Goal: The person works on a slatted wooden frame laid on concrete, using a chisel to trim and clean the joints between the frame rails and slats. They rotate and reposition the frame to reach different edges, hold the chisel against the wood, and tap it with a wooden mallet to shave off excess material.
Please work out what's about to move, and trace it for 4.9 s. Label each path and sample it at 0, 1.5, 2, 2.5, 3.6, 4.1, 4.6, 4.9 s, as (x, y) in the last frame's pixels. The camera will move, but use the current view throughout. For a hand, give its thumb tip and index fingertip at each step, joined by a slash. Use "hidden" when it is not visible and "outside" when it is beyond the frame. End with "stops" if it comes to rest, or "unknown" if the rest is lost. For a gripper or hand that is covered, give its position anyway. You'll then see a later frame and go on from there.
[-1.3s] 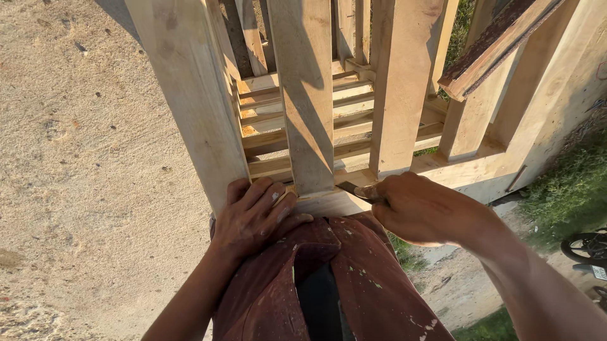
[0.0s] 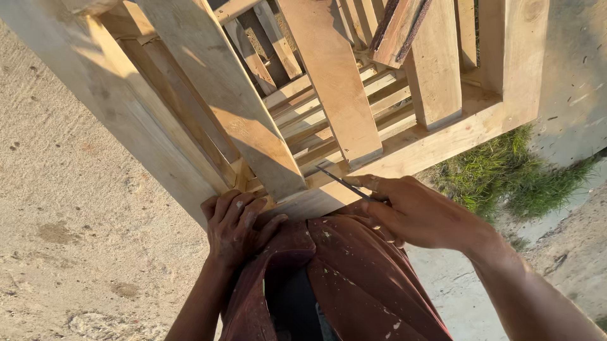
metal chisel: (353, 188) (331, 212) (324, 209) (324, 214) (352, 186) (375, 181) (343, 106) (375, 147)
left hand: (283, 213)/(263, 198) (341, 62)/outside (344, 64)/(353, 0) (339, 73)/(351, 5) unknown
right hand: (364, 204)/(348, 179) (364, 277)/(370, 259) (367, 274)/(368, 245) (352, 266)/(350, 240) (367, 213)/(377, 221) (380, 200)/(385, 177) (354, 126)/(349, 94) (384, 170)/(381, 136)

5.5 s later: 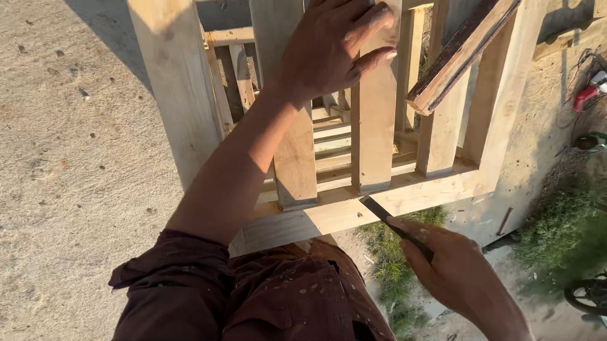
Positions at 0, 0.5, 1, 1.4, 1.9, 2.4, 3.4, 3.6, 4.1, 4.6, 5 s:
metal chisel: (394, 225) (380, 214) (362, 204) (357, 202) (399, 187) (396, 187) (395, 194) (395, 193) (395, 193) (381, 186) (391, 188)
left hand: (388, 55)/(384, 20) (391, 65)/(394, 10) (393, 69)/(397, 18) (390, 73)/(396, 23) (393, 65)/(397, 13) (413, 43)/outside (424, 43)/outside (426, 41)/outside (433, 44)/outside (420, 49)/outside (417, 47)/(409, 0)
right hand: (405, 244)/(401, 225) (401, 229)/(404, 231) (369, 215)/(385, 230) (375, 221)/(382, 225) (407, 220)/(415, 215) (438, 213)/(402, 190) (424, 221)/(427, 214) (427, 224)/(442, 223) (424, 222)/(428, 216) (410, 203)/(397, 193) (423, 212)/(406, 197)

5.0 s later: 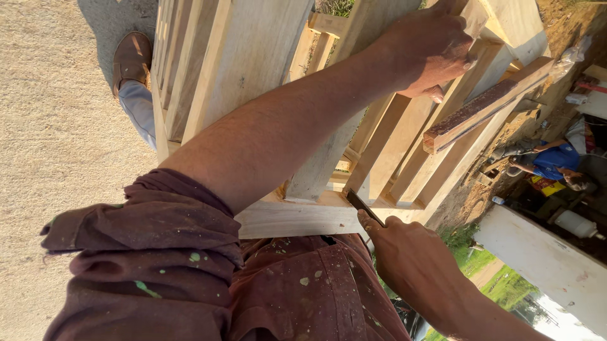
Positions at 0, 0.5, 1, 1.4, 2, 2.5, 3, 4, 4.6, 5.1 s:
metal chisel: (365, 209) (378, 202) (363, 207) (357, 203) (385, 219) (356, 213) (357, 215) (383, 232) (351, 215) (351, 212)
slatted wooden frame: (389, 106) (389, 106) (389, 106) (389, 106) (389, 106) (389, 106) (389, 106) (389, 106) (358, 88) (375, 103)
left hand: (432, 97)/(447, 56) (426, 100)/(454, 59) (429, 102)/(458, 58) (428, 103)/(456, 58) (429, 103)/(444, 64) (423, 107)/(458, 60) (424, 109)/(456, 61) (408, 87)/(426, 53) (280, 209)/(298, 202) (286, 168)/(303, 149)
right hand: (391, 240)/(373, 221) (395, 228)/(389, 220) (385, 226)/(362, 207) (383, 228)/(366, 216) (401, 253)/(392, 224) (374, 227)/(370, 228) (377, 230)/(380, 235) (377, 253)/(388, 231) (353, 235)/(355, 223) (354, 232)/(350, 217)

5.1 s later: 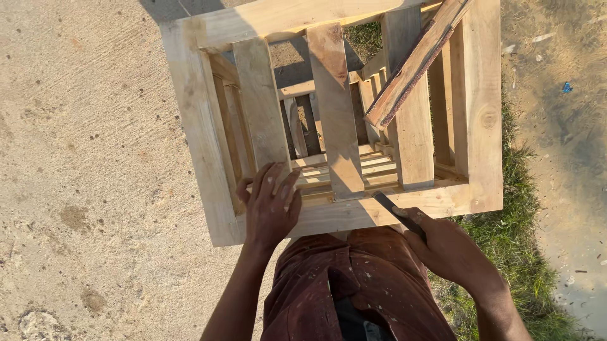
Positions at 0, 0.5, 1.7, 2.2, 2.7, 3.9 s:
metal chisel: (398, 214) (399, 201) (419, 222) (406, 210) (385, 193) (393, 235)
wooden stick with dark bark edge: (417, 63) (417, 63) hidden (395, 50) hidden hidden
left hand: (291, 192)/(290, 175) (349, 139)/(335, 130) unknown
right hand: (404, 234)/(407, 221) (418, 224)/(402, 196) (454, 235)/(471, 251) (426, 215)/(450, 231) (396, 201)/(413, 211) (417, 246)/(403, 234)

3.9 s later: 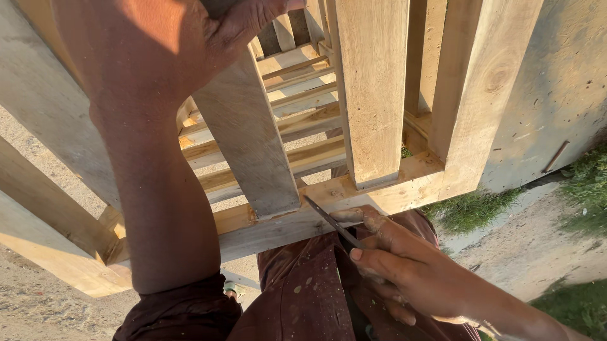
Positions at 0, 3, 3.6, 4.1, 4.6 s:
metal chisel: (336, 225) (393, 198) (416, 207) (417, 207) (361, 180)
right hand: (364, 249)/(347, 215) (404, 225)/(415, 215) (438, 232)/(447, 226) (434, 231)/(450, 233) (361, 197)/(389, 203)

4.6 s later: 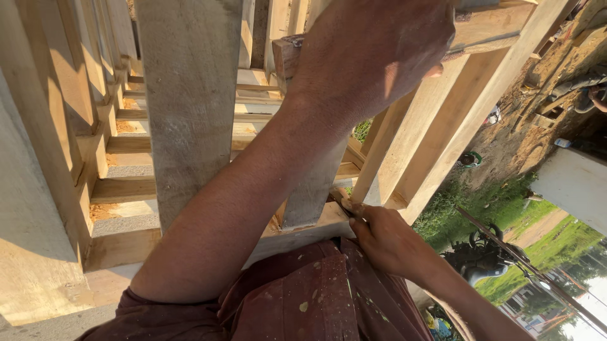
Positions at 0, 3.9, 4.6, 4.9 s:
metal chisel: (347, 207) (387, 204) (394, 214) (397, 210)
wooden stick with dark bark edge: (417, 40) hidden (449, 16) (446, 18)
right hand: (352, 221)/(361, 228) (412, 228)/(423, 233) (411, 235)/(435, 245) (415, 227)/(435, 231)

